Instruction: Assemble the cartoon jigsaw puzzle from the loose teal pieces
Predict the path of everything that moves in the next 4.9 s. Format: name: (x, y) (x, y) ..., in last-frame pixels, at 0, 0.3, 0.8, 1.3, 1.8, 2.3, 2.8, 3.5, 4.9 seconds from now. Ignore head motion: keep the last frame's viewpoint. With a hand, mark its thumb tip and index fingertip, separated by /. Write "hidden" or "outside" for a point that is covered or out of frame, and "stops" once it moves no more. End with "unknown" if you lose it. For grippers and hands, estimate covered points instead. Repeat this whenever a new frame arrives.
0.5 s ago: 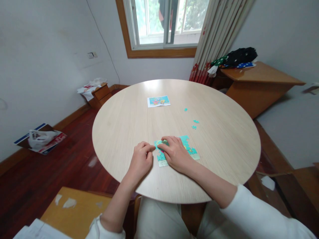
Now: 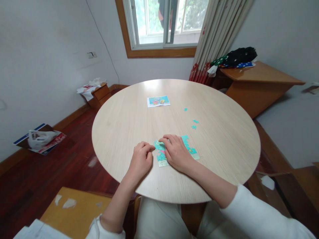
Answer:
partly assembled cartoon jigsaw puzzle: (177, 151) (177, 151) (177, 151) (177, 151) (177, 151) (177, 151) (177, 151) (177, 151) (177, 136)
left hand: (147, 153)/(155, 151) (147, 153)/(156, 152) (147, 152)/(155, 151) (147, 152)/(156, 150) (148, 152)/(156, 151) (148, 152)/(156, 152) (148, 152)/(156, 152) (148, 153)/(156, 151) (152, 134)/(153, 135)
right hand: (167, 148)/(158, 143) (166, 148)/(159, 147) (165, 148)/(160, 149) (164, 149)/(160, 150) (163, 148)/(159, 151) (163, 148)/(159, 151) (164, 149)/(159, 151) (163, 148)/(159, 151) (168, 134)/(162, 129)

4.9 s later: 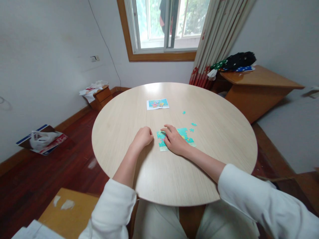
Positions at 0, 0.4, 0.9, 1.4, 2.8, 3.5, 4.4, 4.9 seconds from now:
left hand: (150, 136)/(152, 137) (154, 134)/(156, 135) (154, 133)/(159, 133) (153, 132)/(158, 131) (153, 132)/(158, 131) (155, 130)/(160, 129) stops
right hand: (166, 137)/(160, 131) (166, 132)/(161, 131) (166, 133)/(161, 132) (165, 134)/(160, 134) (160, 133)/(161, 133) stops

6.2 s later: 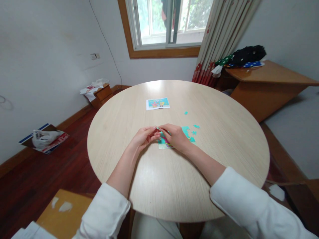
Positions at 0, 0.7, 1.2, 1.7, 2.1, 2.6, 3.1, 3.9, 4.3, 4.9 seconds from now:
left hand: (157, 128)/(159, 129) (160, 130)/(158, 127) (160, 130)/(159, 125) (161, 130)/(159, 125) (161, 130)/(158, 125) (161, 129)/(158, 125) (161, 131)/(159, 125) stops

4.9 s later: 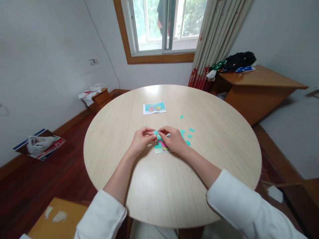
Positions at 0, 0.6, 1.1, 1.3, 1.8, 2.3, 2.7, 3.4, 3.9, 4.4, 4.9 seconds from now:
teal puzzle piece: (156, 133) (156, 133) (155, 133) (155, 133) (156, 134) (155, 133) (152, 132) (146, 129) stops
left hand: (159, 136)/(154, 133) (158, 135)/(155, 131) (158, 136)/(155, 131) (158, 135)/(155, 132) (156, 134)/(154, 133) (156, 133)/(152, 132) (152, 130)/(149, 131) (147, 128)/(146, 127) (145, 129)/(145, 127) stops
right hand: (159, 133)/(157, 135) (159, 134)/(157, 135) (158, 135)/(156, 136) (158, 135)/(156, 136) (158, 135)/(156, 136) (159, 134)/(156, 136) (160, 133)/(157, 135) (189, 119)/(187, 119) (197, 117)/(195, 117) (196, 118)/(194, 117) (194, 120)/(192, 119)

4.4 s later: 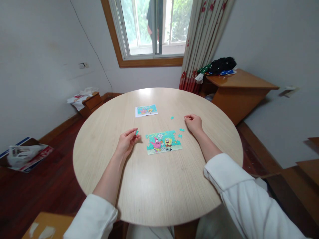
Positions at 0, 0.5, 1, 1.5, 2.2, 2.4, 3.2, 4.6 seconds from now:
teal puzzle piece: (137, 132) (138, 131) (135, 130) (139, 131) (145, 136) (143, 135) (136, 131) (136, 130)
left hand: (138, 132)/(137, 130) (138, 133)/(138, 129) (135, 132)/(134, 128) (140, 133)/(138, 130) (146, 137)/(144, 134) (143, 136)/(142, 133) (132, 132)/(135, 127) (133, 131)/(135, 126)
right hand: (186, 118)/(184, 118) (184, 120)/(182, 120) (184, 125)/(184, 126) (175, 132)/(174, 130) (174, 133)/(173, 132) (174, 132)/(172, 129) (181, 131)/(181, 130) (179, 126)/(179, 126)

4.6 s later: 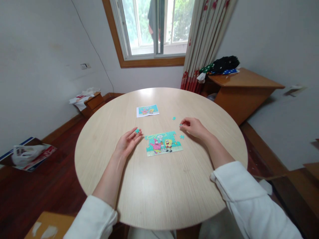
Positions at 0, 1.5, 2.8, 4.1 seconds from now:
left hand: (134, 132)/(136, 127) (136, 134)/(135, 130) (135, 134)/(134, 131) (140, 137)/(141, 130)
right hand: (180, 127)/(180, 127) (177, 123)/(177, 120) (176, 122)/(177, 121) (175, 124)/(177, 123)

